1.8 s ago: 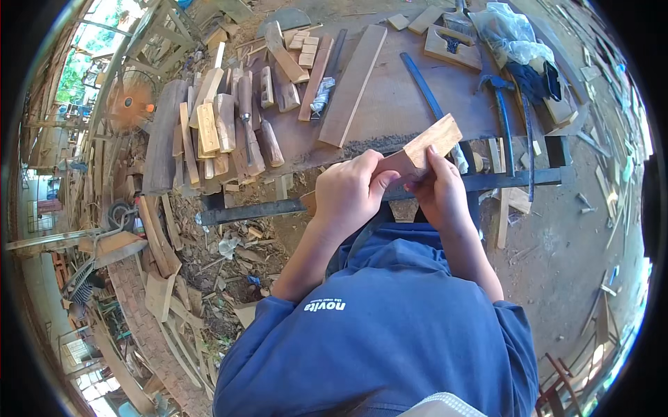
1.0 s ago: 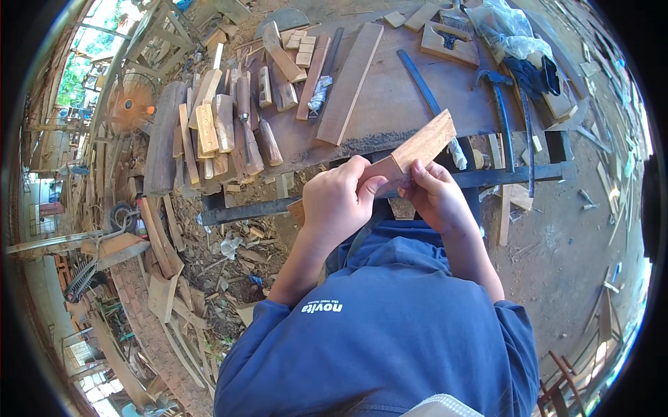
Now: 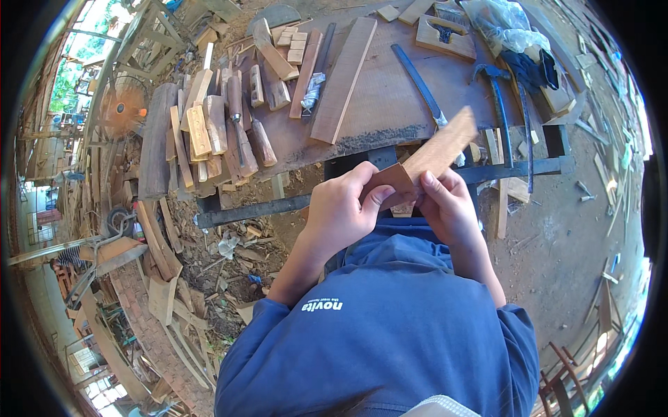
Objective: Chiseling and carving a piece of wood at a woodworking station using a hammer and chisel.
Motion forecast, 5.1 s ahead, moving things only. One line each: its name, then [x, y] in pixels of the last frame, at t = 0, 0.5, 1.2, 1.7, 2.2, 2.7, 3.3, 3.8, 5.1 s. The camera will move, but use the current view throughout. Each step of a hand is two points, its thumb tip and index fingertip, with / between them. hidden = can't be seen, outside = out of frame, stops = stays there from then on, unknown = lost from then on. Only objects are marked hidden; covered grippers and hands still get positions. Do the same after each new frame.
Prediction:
short reddish wood slat: [440, 146] [484, 102] stops
longer reddish wood slat: [384, 186] [379, 177] [369, 175] [460, 108] [472, 92] stops
long brown plank: [343, 80] [343, 80] [343, 80] [343, 80] [337, 77] [348, 87] [348, 89] [362, 93] [381, 106]
blue saw blade with wrapped handle: [429, 101] [429, 101] [429, 101] [429, 101] [429, 101] [419, 97] [474, 107] [438, 133] [439, 116]
left hand: [392, 187]/[376, 181] [381, 172]/[368, 176] [364, 151]/[358, 148] [440, 118]/[432, 97] [345, 141]/[305, 126] [340, 139]/[348, 140] [342, 158]/[330, 138] [354, 158]/[335, 140] [386, 168]/[363, 149]
right hand: [429, 171]/[414, 171] [466, 115]/[469, 113] [462, 133]/[459, 129] [465, 130]/[459, 124] [477, 124]/[490, 105] [442, 148]/[443, 134] [459, 169]/[465, 153] [437, 187]/[447, 166] [464, 158]/[469, 145]

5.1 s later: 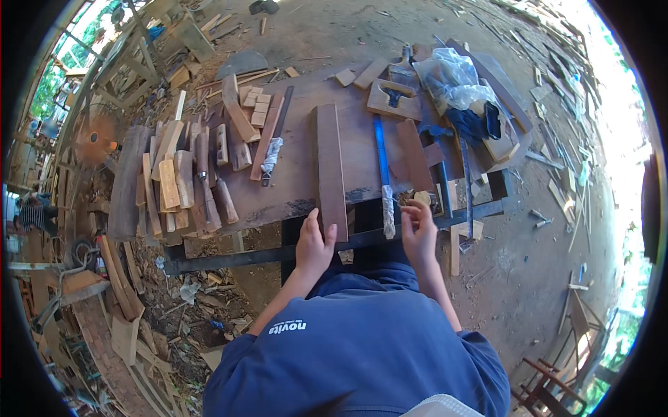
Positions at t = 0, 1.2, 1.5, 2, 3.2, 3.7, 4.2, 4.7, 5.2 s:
wide wooden board: [499, 138] [502, 126] [482, 108] [438, 96] [409, 143] [360, 205] [342, 221] [340, 230] [326, 238]
small tan wood strip: hidden hidden [474, 130] [434, 108] [410, 200] [391, 261] [403, 214] [401, 226] [383, 232]
left hand: [335, 227]/[315, 210] [324, 224]/[315, 208] [322, 223]/[313, 208] [320, 223]/[312, 209] [320, 225]/[313, 213] [310, 193]/[301, 166] [275, 193]/[298, 184] [296, 207]/[297, 199] [283, 211]/[286, 204]
right hand: [405, 214]/[411, 202] [481, 133]/[507, 146] [451, 121]/[488, 128] [436, 135]/[453, 121] [431, 190]/[433, 186] [400, 237]/[405, 234] [396, 231]/[381, 226] [403, 236]/[381, 236] [390, 239]/[372, 231]

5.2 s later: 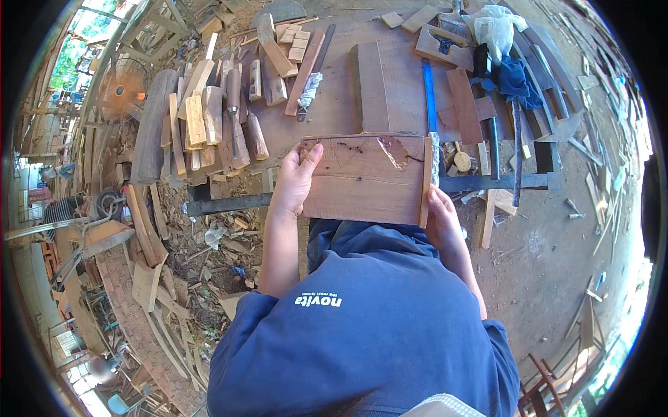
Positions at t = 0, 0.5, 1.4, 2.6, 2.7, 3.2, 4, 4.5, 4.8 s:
wide wooden board: [364, 179] [355, 195] [330, 217] [349, 209] [356, 205] [348, 189] [315, 193] [329, 197] [335, 202]
small tan wood strip: [426, 181] [421, 200] [412, 238] [426, 209] [429, 206] [414, 205] [398, 220] [392, 220] [390, 215]
left hand: [319, 145]/[322, 139] [311, 159]/[312, 149] [289, 178]/[304, 171] [316, 179]/[303, 191] [316, 174]/[309, 190] [316, 171]/[308, 175] [267, 177]/[277, 174] [281, 145]/[305, 162] [290, 149]/[315, 165]
right hand: [434, 189]/[414, 179] [402, 206]/[416, 170] [409, 259]/[405, 226] [439, 165]/[408, 191] [446, 164]/[416, 181] [399, 183]/[405, 183] [387, 227]/[377, 207] [382, 235]/[376, 229] [381, 232]/[374, 219]

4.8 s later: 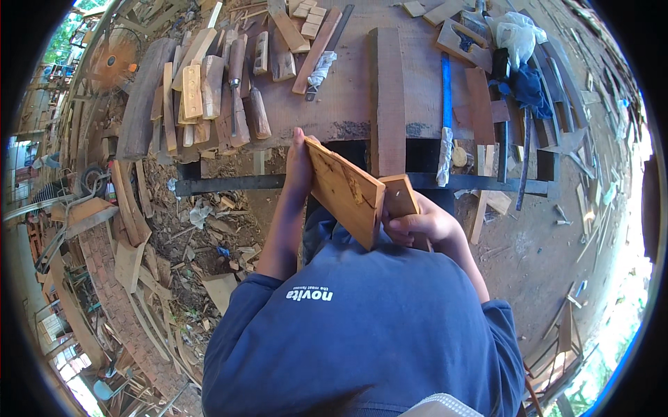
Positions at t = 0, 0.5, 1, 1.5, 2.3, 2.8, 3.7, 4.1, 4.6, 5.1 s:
wide wooden board: [343, 191] [334, 124] [326, 111] stops
small tan wood strip: [405, 211] [433, 178] [422, 168] [405, 168] [415, 151] [412, 150] [417, 150] stops
claw hammer: [503, 131] [503, 131] [503, 131] [503, 131] [503, 130] [520, 114] [452, 147] [449, 147] [457, 138] [447, 134]
left hand: [295, 130]/[319, 149] [274, 139]/[293, 131] [327, 154]/[337, 174] [399, 178]/[398, 176] [428, 169]/[416, 161] [417, 160]/[418, 161] [410, 153]/[419, 160] stops
right hand: [395, 228]/[387, 213] [422, 187]/[438, 158] [424, 172]/[422, 151] [412, 174]/[416, 157] [501, 148]/[513, 133] [514, 128]/[511, 130] [460, 171]/[459, 182] [459, 169]/[463, 180] [463, 166]/[467, 174] [456, 165]/[463, 170]

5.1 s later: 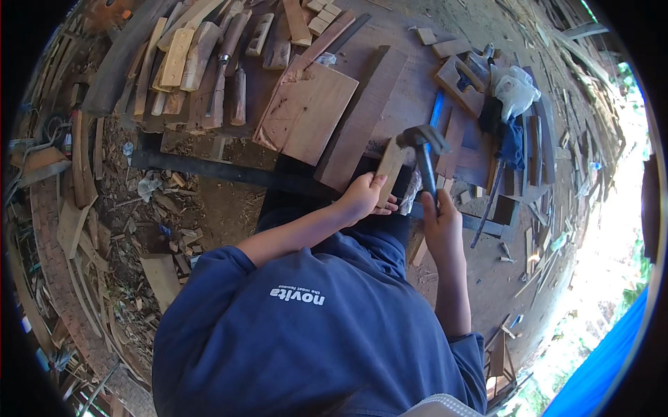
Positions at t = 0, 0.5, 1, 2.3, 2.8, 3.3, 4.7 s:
small tan wood strip: [389, 172] [389, 173] [391, 174] [389, 177] [345, 160] [201, 230] hidden
claw hammer: [426, 167] [430, 171] [441, 178] [414, 188] [459, 229] [404, 195] [431, 224]
left hand: [382, 173]/[387, 182] [381, 174]/[387, 182] [382, 174]/[387, 181] [381, 176]/[388, 180] [352, 182]/[349, 153] [232, 233]/[217, 242] [289, 134]/[257, 112]
right hand: [426, 198]/[431, 203] [426, 201]/[432, 205] [429, 208]/[430, 209] [399, 214]/[397, 218] [432, 238]/[427, 238] [398, 212]/[399, 215] [414, 233]/[410, 237]

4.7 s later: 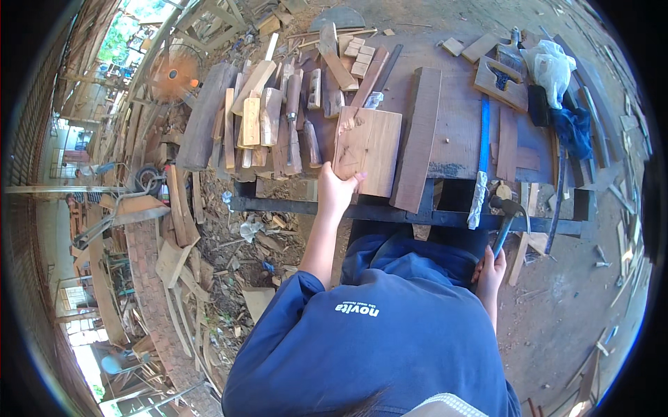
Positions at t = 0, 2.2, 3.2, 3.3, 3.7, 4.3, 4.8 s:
long brown plank: [417, 140] [456, 144] [578, 149] [572, 149] [574, 155] stops
wide wooden board: [367, 151] [391, 158] [422, 151] stops
claw hammer: [502, 234] [534, 168] [534, 168] [534, 168] [532, 159] stops
wooden-handled chisel: [311, 138] [311, 138] [311, 138] [311, 138] [310, 135] [340, 152] [329, 149]
left hand: [360, 171]/[330, 157] [395, 202]/[378, 175] [418, 195]/[408, 159] [414, 184]/[404, 152] [323, 158]/[309, 142] [362, 179]/[341, 160] [332, 164]/[327, 160]
right hand: [490, 246]/[488, 251] [474, 185]/[474, 187] [572, 190]/[578, 190] [570, 192]/[579, 189] [530, 179]/[544, 175] [532, 183]/[540, 180] [530, 180]/[538, 177]

